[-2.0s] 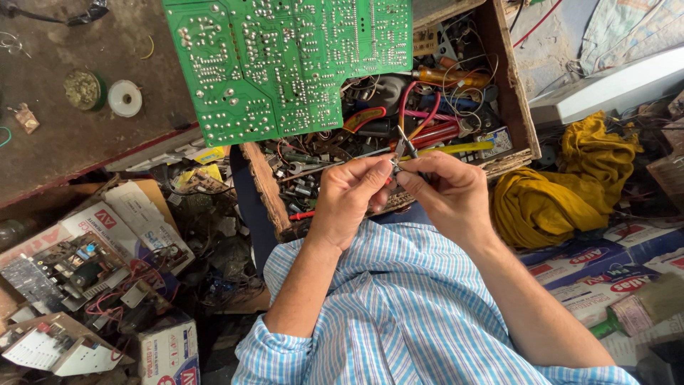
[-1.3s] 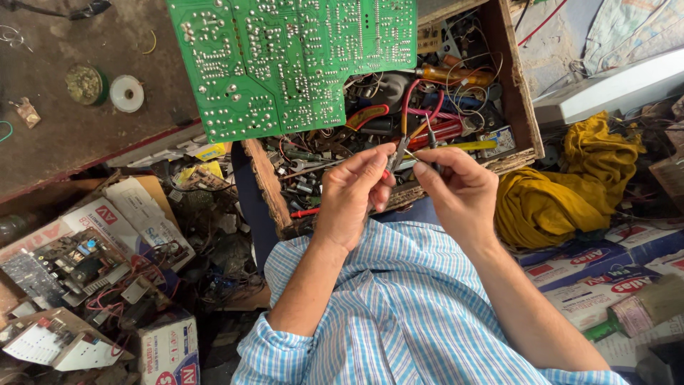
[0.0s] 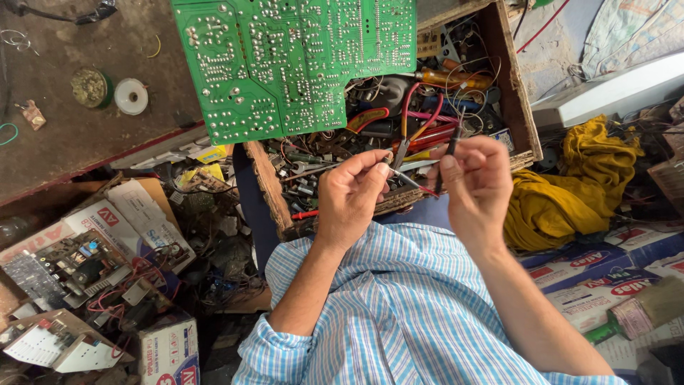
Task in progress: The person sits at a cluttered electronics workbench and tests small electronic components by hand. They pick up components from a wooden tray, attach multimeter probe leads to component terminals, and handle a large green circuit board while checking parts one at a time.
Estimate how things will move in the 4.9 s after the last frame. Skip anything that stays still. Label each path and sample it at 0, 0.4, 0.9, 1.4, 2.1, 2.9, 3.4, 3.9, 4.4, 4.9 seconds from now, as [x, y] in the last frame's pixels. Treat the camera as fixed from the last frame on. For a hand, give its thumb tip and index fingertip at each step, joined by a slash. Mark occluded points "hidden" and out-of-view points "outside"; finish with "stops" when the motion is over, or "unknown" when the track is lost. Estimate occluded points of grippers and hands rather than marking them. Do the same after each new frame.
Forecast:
small dark electronic component: [386, 159] [390, 161] [388, 160] [397, 168] [403, 173] [407, 175] [376, 176] [333, 190] [303, 185] [294, 186]
multimeter probe with red lead: [408, 181] [410, 183] [407, 183] [411, 190] [416, 195] [420, 200] hidden hidden hidden hidden
multimeter probe with black lead: [446, 160] [445, 159] [424, 164] [417, 166] [415, 173] [417, 173] hidden hidden hidden hidden
left hand: [383, 167]/[390, 154] [383, 168]/[394, 157] [381, 167]/[391, 156] [392, 177]/[401, 167] [399, 180]/[405, 167] [401, 184]/[408, 171] [377, 191]/[380, 166] [344, 195]/[332, 180] [316, 188]/[300, 175] [308, 187]/[292, 174]
right hand: [441, 163]/[451, 144] [450, 158]/[446, 135] [429, 172]/[418, 155] [422, 171]/[421, 165] [416, 177]/[413, 171] [417, 177]/[414, 169] [519, 158]/[517, 146] [572, 99]/[592, 83] [442, 77]/[431, 67] [426, 62]/[423, 53]

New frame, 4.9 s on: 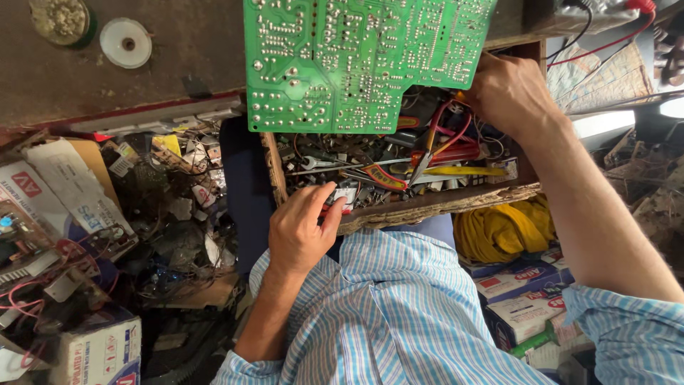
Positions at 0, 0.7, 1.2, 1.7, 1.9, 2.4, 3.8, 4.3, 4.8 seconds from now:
small dark electronic component: [329, 197] [333, 199] [336, 204] [343, 206] [342, 207] hidden hidden hidden hidden
small black box-shaped component: hidden [523, 130] [524, 148] [419, 175] [426, 174] [402, 189] hidden [399, 257] [415, 240]
left hand: [342, 199]/[331, 184] [346, 201]/[334, 186] [350, 206]/[339, 193] [356, 206]/[345, 192] [356, 204]/[347, 189] [377, 213]/[364, 185] outside [402, 271]/[397, 253] [425, 256]/[421, 227]
right hand: [466, 90]/[466, 81] [552, 126]/[567, 107] [537, 156]/[552, 134] [436, 179]/[430, 155] [439, 176]/[431, 155] [412, 200]/[421, 157] [494, 174]/[521, 156] [569, 62]/[572, 61] [485, 204]/[483, 207]

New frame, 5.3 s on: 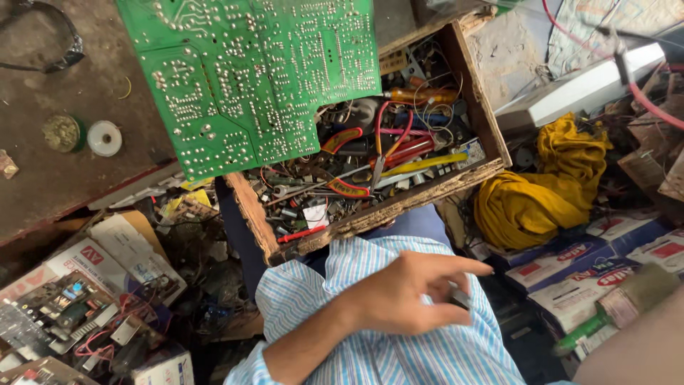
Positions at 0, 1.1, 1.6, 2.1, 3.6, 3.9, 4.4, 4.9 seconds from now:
multimeter probe with red lead: [622, 66] [397, 272] hidden hidden hidden hidden hidden hidden
multimeter probe with black lead: hidden [335, 220] [403, 163] [370, 167] [368, 173] [356, 181] [355, 189] [355, 191]
left hand: [464, 323]/[484, 268] [410, 293]/[403, 274] [303, 169]/[320, 154] [314, 165]/[320, 139] [321, 167]/[335, 157] [320, 167]/[334, 157] [317, 169]/[332, 162] [319, 173]/[335, 164]
right hand: outside [350, 246]/[340, 208] [417, 186]/[399, 181] [378, 186]/[365, 173] [405, 166]/[410, 170] [379, 189]/[383, 188] [411, 166]/[397, 170] [506, 133]/[517, 99]

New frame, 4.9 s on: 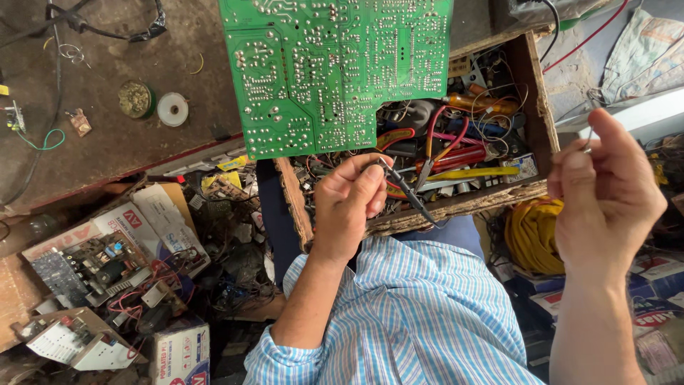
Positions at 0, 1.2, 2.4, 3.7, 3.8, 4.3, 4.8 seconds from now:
small black box-shaped component: [375, 165] [394, 183] [398, 183] [401, 176] [395, 180] [289, 174] [144, 165]
multimeter probe with black lead: [408, 192] [424, 194] [432, 197] [420, 201] [419, 213] [472, 192] [566, 157]
left hand: [376, 171]/[390, 164] [402, 189]/[411, 177] [401, 189]/[409, 177] [397, 184]/[410, 175] [393, 186]/[404, 176] [346, 194]/[358, 178] [115, 117]/[66, 108]
right hand: [575, 155]/[593, 122] [420, 198]/[419, 186] [421, 197]/[423, 184] [428, 199]/[422, 189] [428, 207]/[420, 198] [482, 180]/[480, 172] [580, 153]/[572, 148]

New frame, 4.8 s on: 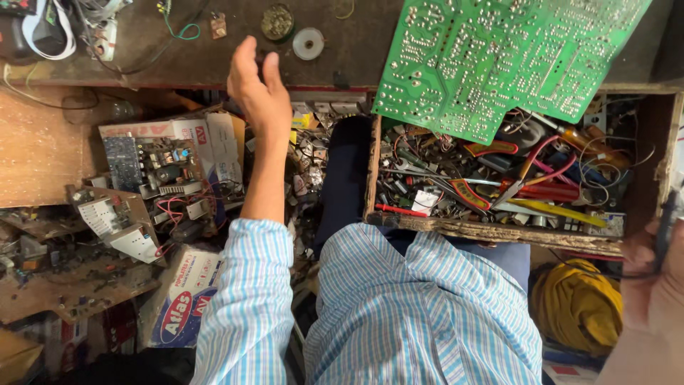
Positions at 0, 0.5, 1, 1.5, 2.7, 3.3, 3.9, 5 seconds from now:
multimeter probe with red lead: hidden hidden [495, 224] [506, 206] [507, 222] [538, 223] [532, 238] [384, 195]
multimeter probe with black lead: [667, 225] [578, 213] [486, 201] [519, 209] [494, 207] [508, 227] hidden [375, 196]
left hand: [271, 25]/[240, 1] [343, 119]/[310, 92] [497, 209]/[500, 176] [497, 202]/[505, 188] [493, 203]/[494, 205] [522, 202]/[529, 205] [510, 200]/[518, 207] [370, 163]/[377, 171]
right hand: outside/[678, 218] outside [511, 219]/[527, 208] [516, 220]/[528, 208] [521, 225]/[542, 207] [665, 137]/[664, 135] outside outside

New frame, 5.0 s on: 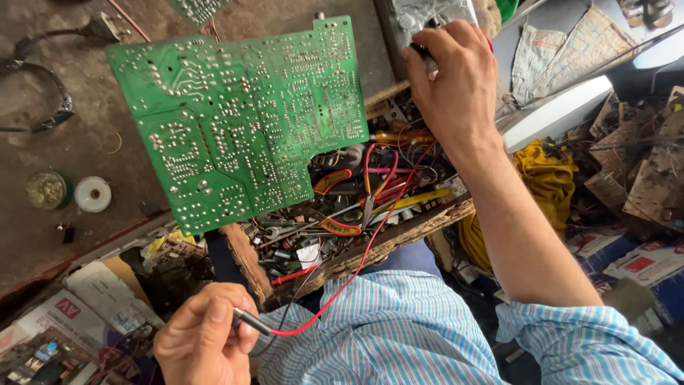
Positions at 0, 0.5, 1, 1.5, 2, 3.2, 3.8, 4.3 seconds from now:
multimeter probe with red lead: [252, 321] [269, 310] [271, 325] [274, 309] [299, 307] [376, 262] [375, 267] [381, 230]
multimeter probe with black lead: [244, 329] hidden hidden hidden [296, 316] [367, 246] [366, 250] [394, 221]
left hand: [219, 302]/[232, 301] [239, 284]/[254, 286] [244, 298]/[258, 299] [248, 284]/[261, 283] [271, 277]/[285, 275] [359, 247]/[359, 239] [360, 248]/[364, 246] [361, 249]/[364, 224]
right hand: [411, 51]/[418, 35] [408, 38]/[414, 44] [469, 33]/[476, 31] [477, 32]/[475, 32] [476, 33]/[473, 35] [372, 263]/[368, 247] [369, 264]/[367, 251] [396, 231]/[395, 223]

